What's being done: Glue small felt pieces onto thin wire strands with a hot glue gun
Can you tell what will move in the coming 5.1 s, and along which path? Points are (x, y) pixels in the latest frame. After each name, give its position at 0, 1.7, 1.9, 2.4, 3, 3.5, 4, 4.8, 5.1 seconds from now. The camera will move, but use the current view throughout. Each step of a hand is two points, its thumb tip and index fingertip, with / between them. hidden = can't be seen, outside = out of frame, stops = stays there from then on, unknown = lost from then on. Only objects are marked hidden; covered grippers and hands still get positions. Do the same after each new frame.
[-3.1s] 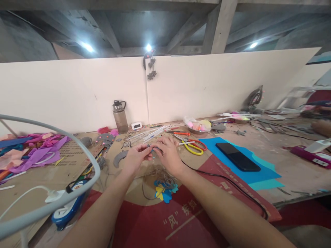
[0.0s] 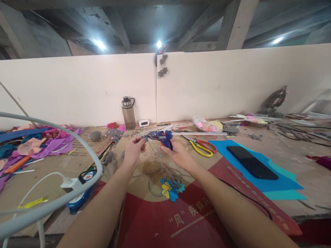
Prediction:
blue hot glue gun: (165, 137) (173, 141) (172, 142) (173, 144) (183, 146) stops
small blue and grey felt piece: (145, 138) (148, 139) (149, 139) (151, 141) (155, 142) (158, 144) stops
left hand: (147, 138)/(144, 141) (149, 139)/(146, 140) (150, 139)/(147, 141) (152, 140)/(149, 142) (155, 142)/(153, 143) (159, 144)/(158, 144) stops
right hand: (163, 146)/(161, 142) (169, 146)/(172, 148) (171, 145)/(179, 143) (175, 139)/(180, 139) (161, 144)/(159, 146) (161, 140)/(161, 144) (161, 139)/(162, 146) (160, 140)/(159, 147) (159, 141)/(160, 148)

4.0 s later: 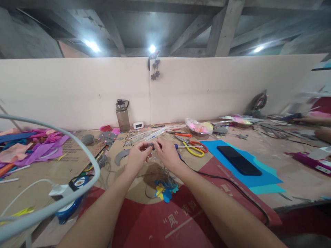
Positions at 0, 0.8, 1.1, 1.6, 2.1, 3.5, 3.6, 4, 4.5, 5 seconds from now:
small blue and grey felt piece: (152, 146) (152, 146) (151, 147) (150, 146) (151, 147) (151, 145) (152, 146) (152, 146) (146, 144) (115, 136)
left hand: (154, 146)/(154, 146) (154, 146)/(153, 147) (152, 146)/(152, 147) (150, 146)/(150, 146) (152, 146)/(152, 147) (151, 145)/(149, 144) (152, 145)/(150, 144) (153, 145)/(151, 145) (147, 142)/(145, 143) (114, 135)/(114, 136)
right hand: (155, 142)/(156, 148) (154, 142)/(153, 149) (153, 143)/(153, 150) (153, 145)/(154, 151) (153, 145)/(156, 151) (155, 144)/(156, 143) (155, 144)/(155, 145) (156, 145)/(155, 148) (156, 146)/(155, 148) (163, 143)/(161, 144)

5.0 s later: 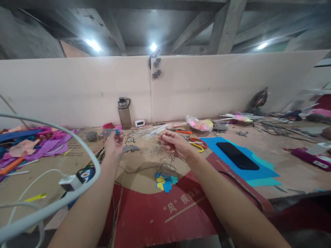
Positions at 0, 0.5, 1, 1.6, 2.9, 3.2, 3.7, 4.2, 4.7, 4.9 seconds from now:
small blue and grey felt piece: (117, 132) (117, 130) (151, 138) (154, 139) (155, 143) (143, 137) (130, 131) (123, 130) (115, 129) (120, 132)
tangled thin grey string: (167, 167) (169, 167) (168, 169) (169, 168) (168, 169) (168, 170) (168, 170) (167, 169) (167, 160) (166, 169)
left hand: (117, 132)/(117, 132) (116, 130)/(117, 130) (149, 137)/(149, 136) (153, 138)/(152, 139) (157, 141)/(155, 142) (144, 136)/(142, 136) (129, 129)/(128, 133) unknown
right hand: (163, 137)/(162, 139) (170, 154)/(168, 157) (151, 145)/(154, 135) (158, 139)/(158, 140) (158, 141)/(158, 143) (154, 145)/(151, 147) (153, 159)/(148, 158) (157, 152)/(158, 156) (165, 137)/(164, 144) (170, 152)/(168, 163)

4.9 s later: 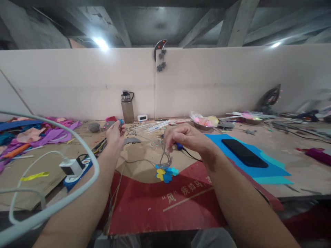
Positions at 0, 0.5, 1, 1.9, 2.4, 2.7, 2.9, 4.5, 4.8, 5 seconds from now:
small blue and grey felt piece: (121, 122) (139, 125) (138, 125) (142, 135) (138, 132) (140, 134) stops
tangled thin grey string: (165, 158) (163, 175) stops
left hand: (120, 121)/(120, 123) (140, 124)/(138, 126) (137, 122)/(136, 124) (142, 132)/(141, 134) (137, 130)/(137, 132) (139, 132)/(140, 134) stops
right hand: (170, 136)/(168, 149) (158, 139)/(157, 139) (147, 142)/(147, 139) (154, 135)/(154, 135) (151, 137)/(150, 139) (149, 138)/(149, 140) (150, 138)/(150, 138) (147, 144)/(147, 146) (160, 247)/outside unknown

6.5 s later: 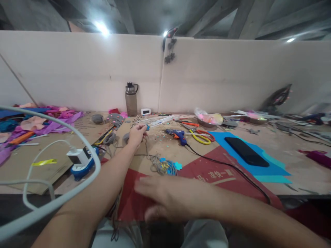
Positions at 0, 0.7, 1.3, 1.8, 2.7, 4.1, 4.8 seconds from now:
blue hot glue gun: (179, 135) (179, 135) (179, 133) (180, 131) (175, 121) stops
small blue and grey felt piece: (147, 127) (148, 127) (147, 125) (149, 122) (152, 121) stops
left hand: (148, 125)/(147, 127) (148, 125)/(147, 127) (148, 123)/(146, 125) (149, 122)/(147, 122) (154, 122)/(151, 123) stops
right hand: (148, 217)/(134, 200) outside (160, 135)/(160, 132) (179, 136)/(179, 137) (174, 132)/(171, 125) stops

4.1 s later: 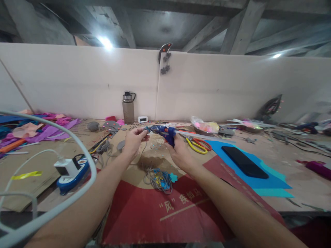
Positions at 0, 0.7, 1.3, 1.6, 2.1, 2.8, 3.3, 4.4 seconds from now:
blue hot glue gun: (168, 133) (167, 133) (167, 134) (167, 133) (173, 131) (170, 142) (180, 144) (180, 144)
small blue and grey felt piece: (147, 130) (148, 129) (148, 130) (148, 130) (145, 129) (148, 130) (150, 132) (155, 134)
left hand: (149, 130)/(146, 132) (149, 131)/(146, 132) (150, 131)/(147, 132) (150, 131)/(147, 132) (146, 130)/(144, 131) (148, 131)/(147, 131) (150, 132)/(149, 133) (156, 134)/(155, 135)
right hand: (167, 142)/(166, 134) (167, 142)/(166, 134) (165, 143)/(164, 135) (166, 142)/(166, 136) (169, 139)/(170, 136) (172, 138)/(175, 137) (153, 136)/(157, 131) (158, 132)/(159, 133)

